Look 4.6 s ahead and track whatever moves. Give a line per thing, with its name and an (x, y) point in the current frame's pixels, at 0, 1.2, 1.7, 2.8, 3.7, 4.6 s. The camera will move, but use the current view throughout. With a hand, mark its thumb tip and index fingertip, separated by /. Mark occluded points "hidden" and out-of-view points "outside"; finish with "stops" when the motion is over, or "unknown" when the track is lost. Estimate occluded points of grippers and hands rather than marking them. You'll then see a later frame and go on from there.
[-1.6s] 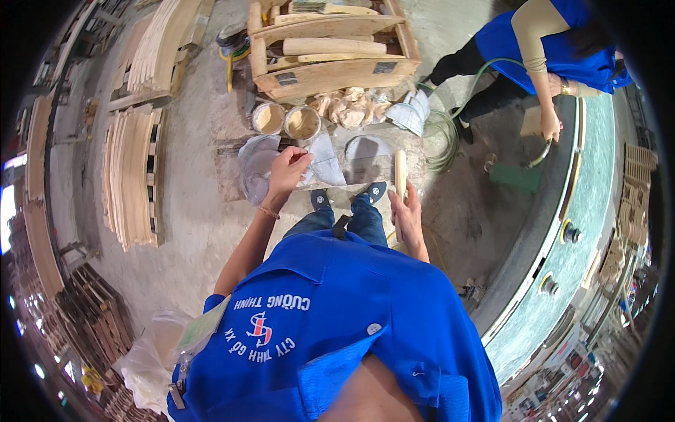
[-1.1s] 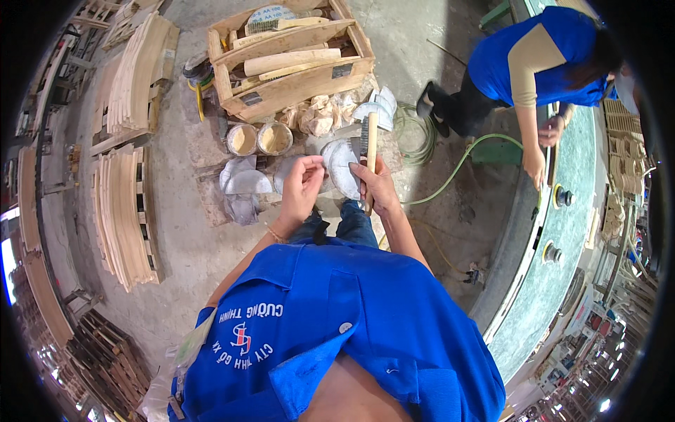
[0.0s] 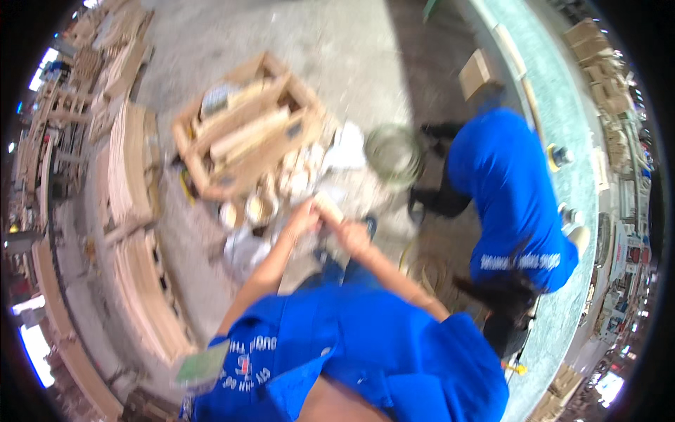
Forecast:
wooden-handled wire brush: (332, 214) (329, 210) (351, 238) (355, 213) (342, 231) (338, 210)
gray folded sandpaper disc: hidden hidden (333, 212) (332, 207) (326, 201) (334, 195)
right hand: (342, 231)/(332, 214) (337, 227)/(328, 207) (355, 253)/(345, 236) (353, 227)/(352, 205) (347, 241)/(337, 219) (338, 223)/(332, 203)

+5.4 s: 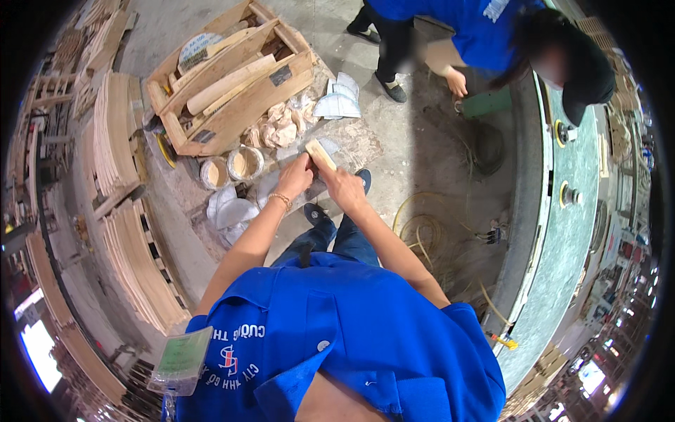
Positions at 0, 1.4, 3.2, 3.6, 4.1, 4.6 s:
wooden-handled wire brush: (325, 162) (341, 137) (340, 152) (332, 176) (332, 185) (332, 161)
left hand: (311, 169)/(308, 169) (272, 197)/(267, 195) (317, 159)/(313, 159) (314, 163)/(308, 162) (311, 159)/(308, 159) (314, 156)/(312, 157)
right hand: (329, 180)/(320, 158) (334, 149)/(351, 139) (340, 174)/(334, 151) (338, 195)/(329, 171) (332, 197)/(327, 176) (332, 174)/(329, 157)

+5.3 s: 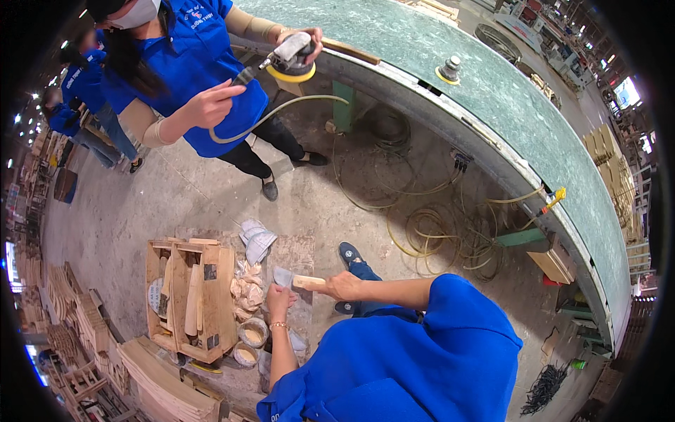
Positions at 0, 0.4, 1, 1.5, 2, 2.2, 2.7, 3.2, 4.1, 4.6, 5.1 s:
wooden-handled wire brush: (313, 284) (320, 281) (298, 268) (317, 283) (326, 277) (323, 257) (294, 266) (302, 280) (311, 279) (289, 272) (307, 288)
gray folded sandpaper disc: (283, 277) (290, 273) (290, 274) (289, 273) (290, 275) (309, 273) (287, 283) stops
right hand: (322, 291)/(303, 285) (333, 289)/(310, 281) (312, 278)/(292, 272) (324, 289)/(306, 281) (328, 282)/(323, 265) (312, 261)/(316, 259) (300, 275)/(287, 252) (313, 289)/(293, 281) (317, 284)/(297, 277) (302, 280)/(282, 275) (317, 290)/(299, 285)

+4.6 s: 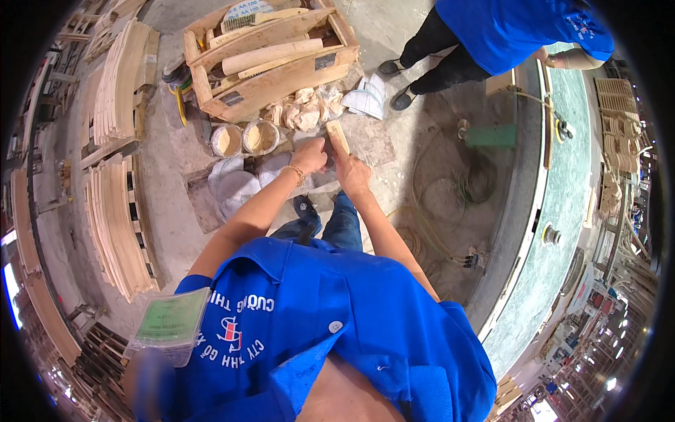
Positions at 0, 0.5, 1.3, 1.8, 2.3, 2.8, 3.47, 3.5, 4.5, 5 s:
wooden-handled wire brush: (340, 145) (332, 171) (397, 108) (369, 124) (362, 138) (368, 133) (334, 169) (333, 166) (331, 177) (332, 151)
gray folded sandpaper disc: (328, 142) (326, 144) (301, 160) hidden hidden hidden hidden hidden hidden hidden
gray folded sandpaper disc: hidden hidden hidden hidden (332, 145) (311, 145) (327, 142) (327, 141) (323, 146) (324, 147)
left hand: (321, 156)/(320, 158) (318, 155)/(318, 157) (292, 161)/(281, 160) (316, 158)/(310, 156) (339, 155)/(317, 136) (307, 148)/(309, 145) (316, 152)/(312, 151) (316, 152)/(312, 150) (313, 154)/(309, 156) (320, 154)/(316, 155)
right hand: (336, 162)/(333, 139) (335, 182)/(331, 162) (381, 107)/(389, 113) (357, 130)/(364, 127) (349, 146)/(358, 143) (354, 141)/(361, 138) (333, 178)/(331, 157) (332, 176)/(330, 154) (331, 185)/(327, 161) (335, 171)/(331, 144)

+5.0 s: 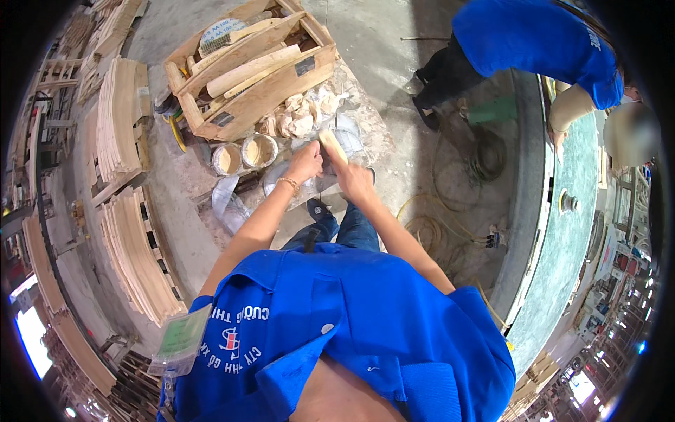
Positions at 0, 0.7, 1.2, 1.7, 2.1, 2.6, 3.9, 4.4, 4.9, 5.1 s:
wooden-handled wire brush: (334, 151) (337, 171) (370, 182) (346, 147) (341, 182) (334, 157) (345, 188) (365, 132) (358, 150) (365, 154)
gray folded sandpaper disc: (326, 148) (325, 146) (334, 150) (326, 167) (324, 151) (324, 152) (324, 154) (323, 151) hidden hidden
left hand: (322, 156)/(319, 157) (314, 156)/(312, 157) (322, 158)/(317, 159) (319, 155)/(320, 157) (317, 156)/(312, 158) (317, 156)/(314, 158) (315, 157)/(313, 159) (283, 174)/(277, 167) (338, 171)/(334, 140) (335, 175)/(339, 158)
right hand: (340, 170)/(332, 144) (339, 182)/(330, 158) (359, 191)/(372, 171) (337, 160)/(352, 130) (343, 189)/(335, 165) (341, 181)/(332, 157) (346, 201)/(339, 180) (355, 145)/(369, 140) (350, 153)/(360, 161) (355, 151)/(360, 160)

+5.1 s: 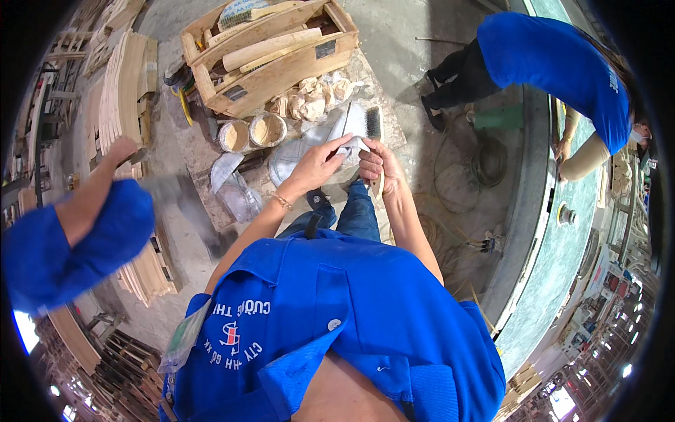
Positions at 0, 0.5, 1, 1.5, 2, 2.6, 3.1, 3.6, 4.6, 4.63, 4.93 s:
wooden-handled wire brush: (374, 142) (361, 141) (365, 146) (359, 130) (347, 167) (341, 128) (346, 164) (348, 147) (363, 132) (363, 129) (366, 121)
gray folded sandpaper disc: (352, 147) (331, 167) (330, 151) (337, 140) (335, 135) (334, 128) (334, 136) (332, 134) (340, 153) (338, 151) (336, 143)
left hand: (342, 161)/(347, 145) (331, 162)/(341, 155) (319, 144)/(320, 139) (330, 140)/(328, 141) (328, 142)/(326, 143) (328, 141)/(327, 142) (327, 143)/(324, 144) (328, 141)/(325, 143) (339, 143)/(334, 137) (341, 143)/(335, 139) (332, 134)/(326, 139)
right hand: (364, 139)/(369, 148) (360, 139)/(343, 146) (344, 157)/(349, 159) (358, 145)/(365, 125) (347, 178)/(344, 153) (342, 152)/(337, 127) (348, 178)/(342, 153) (350, 164)/(344, 141) (355, 148)/(358, 148) (356, 144)/(357, 143) (364, 135)/(371, 114)

